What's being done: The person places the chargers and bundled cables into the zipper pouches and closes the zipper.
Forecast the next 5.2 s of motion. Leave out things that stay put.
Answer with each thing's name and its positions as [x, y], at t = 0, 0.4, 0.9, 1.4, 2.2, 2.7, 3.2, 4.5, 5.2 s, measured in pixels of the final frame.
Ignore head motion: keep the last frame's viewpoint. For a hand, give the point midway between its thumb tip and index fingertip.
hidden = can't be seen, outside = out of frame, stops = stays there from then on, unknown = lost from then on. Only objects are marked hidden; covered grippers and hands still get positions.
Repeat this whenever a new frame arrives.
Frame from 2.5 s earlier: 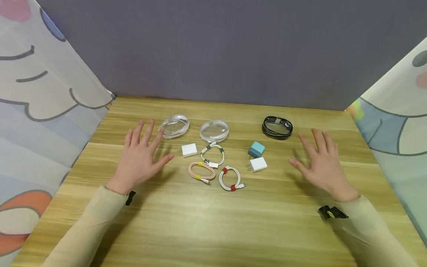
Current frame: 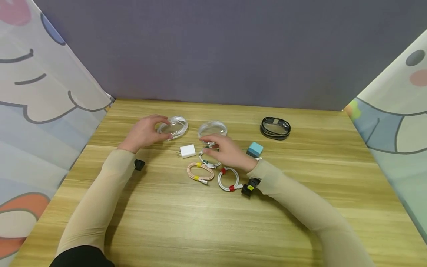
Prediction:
white charger: [187, 151] [187, 151] [187, 151] [188, 152] [188, 151] [188, 152] [186, 143] [184, 139] [178, 139]
right hand: [200, 145] [189, 145] [184, 146] [182, 148] [186, 154] [187, 153] [185, 145] [183, 140] [183, 137]

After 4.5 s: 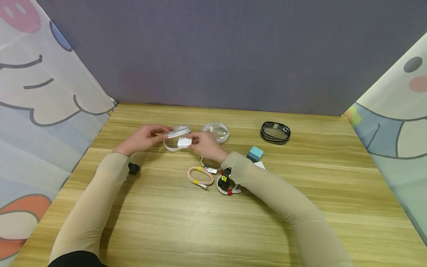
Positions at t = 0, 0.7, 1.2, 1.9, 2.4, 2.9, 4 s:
white cable with green ties: [211, 161] [211, 161] [211, 161] [211, 161] [215, 159] [219, 157] [219, 158]
right hand: [184, 143] [184, 140] [184, 142] [203, 150] [207, 150] [210, 149] [219, 149]

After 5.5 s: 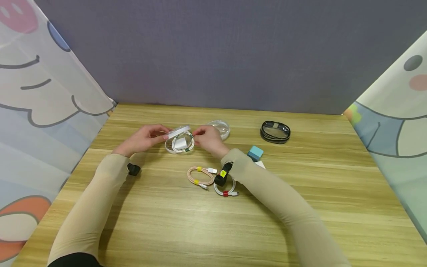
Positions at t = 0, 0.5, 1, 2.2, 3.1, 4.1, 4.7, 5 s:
clear zipper pouch with white trim: [178, 139] [178, 138] [178, 139] [178, 139] [181, 140] [179, 142] [176, 148] [172, 155]
white charger: [180, 144] [180, 144] [180, 144] [180, 144] [179, 141] [176, 145] [172, 150] [169, 157]
white cable with green ties: [183, 142] [180, 143] [177, 143] [177, 145] [181, 143] [179, 145] [176, 150] [172, 157]
left hand: [167, 136] [167, 135] [167, 136] [166, 138] [177, 145] [174, 152] [169, 157] [163, 165]
right hand: [190, 138] [186, 140] [183, 143] [181, 145] [201, 137] [212, 161] [203, 204] [204, 197]

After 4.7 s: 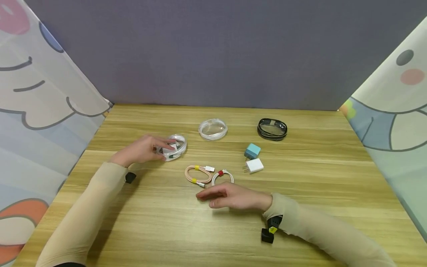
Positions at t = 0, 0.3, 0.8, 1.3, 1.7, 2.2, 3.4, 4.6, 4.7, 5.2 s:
clear zipper pouch with white trim: [173, 148] [169, 155] [167, 167] [181, 180] [195, 185] [202, 187] [202, 188] [205, 184] stops
white charger: [169, 150] [166, 157] [162, 168] [177, 182] [191, 188] [198, 190] [198, 190] [203, 186] stops
white cable with green ties: [173, 150] [170, 157] [167, 168] [182, 182] [196, 187] [202, 189] [202, 190] [206, 186] [206, 187] [207, 189]
pink cable with yellow ties: [198, 174] [198, 173] [197, 167] [201, 163] stops
white cable with red ties: [222, 181] [226, 177] [229, 173] [230, 171] [232, 167] [235, 163] stops
left hand: [167, 157] [160, 165] [156, 177] [171, 191] [186, 196] [192, 198] [192, 198] [197, 195] stops
right hand: [201, 203] [202, 196] [202, 187] [204, 181] [208, 176] [211, 179] [215, 180] [219, 179] [220, 180] [223, 183]

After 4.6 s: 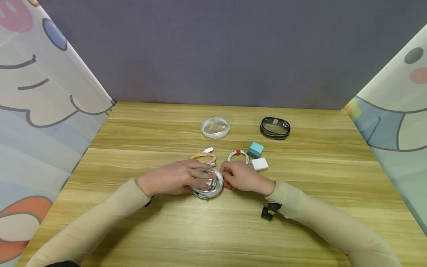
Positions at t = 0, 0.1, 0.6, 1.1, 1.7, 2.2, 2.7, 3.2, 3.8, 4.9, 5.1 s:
clear zipper pouch with white trim: [207, 183] [207, 184] [208, 186] [209, 187] [210, 187] [211, 187] [214, 186] stops
white charger: [205, 185] [205, 186] [207, 187] [207, 188] [207, 190] [208, 190] [212, 187] [215, 187] stops
white cable with green ties: [207, 185] [207, 186] [209, 188] [210, 188] [210, 188] [212, 188] [215, 187] stops
left hand: [199, 194] [199, 195] [199, 195] [205, 202] [205, 201] [205, 200] [210, 197] [212, 197] stops
right hand: [222, 179] [222, 179] [225, 182] [222, 179] [227, 184] [232, 188] [230, 177] [236, 182] [236, 192] [233, 196] [235, 192]

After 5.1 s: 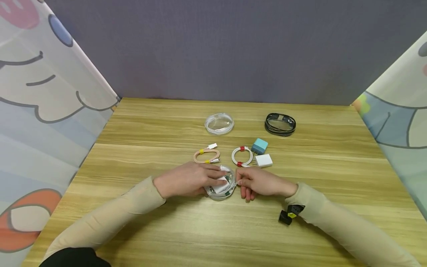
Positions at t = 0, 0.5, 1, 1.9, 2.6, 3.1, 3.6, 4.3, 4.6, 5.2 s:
clear zipper pouch with white trim: [220, 183] [224, 185] [223, 188] [225, 187] [227, 183] [229, 182] [230, 181] [229, 181] [220, 182] [188, 169]
white charger: [220, 185] [224, 186] [223, 190] [225, 190] [226, 183] [229, 184] [232, 182] [231, 181] [222, 184] [188, 172]
white cable with green ties: [221, 185] [224, 186] [224, 190] [226, 189] [227, 184] [229, 183] [231, 182] [231, 181] [222, 183] [190, 170]
left hand: [216, 191] [220, 189] [219, 188] [221, 191] [225, 189] [225, 192] [230, 189] [229, 190] [217, 195] [181, 182]
right hand: [239, 188] [242, 184] [242, 192] [241, 197] [242, 184] [246, 191] [245, 200] [240, 199] [242, 187] [243, 173]

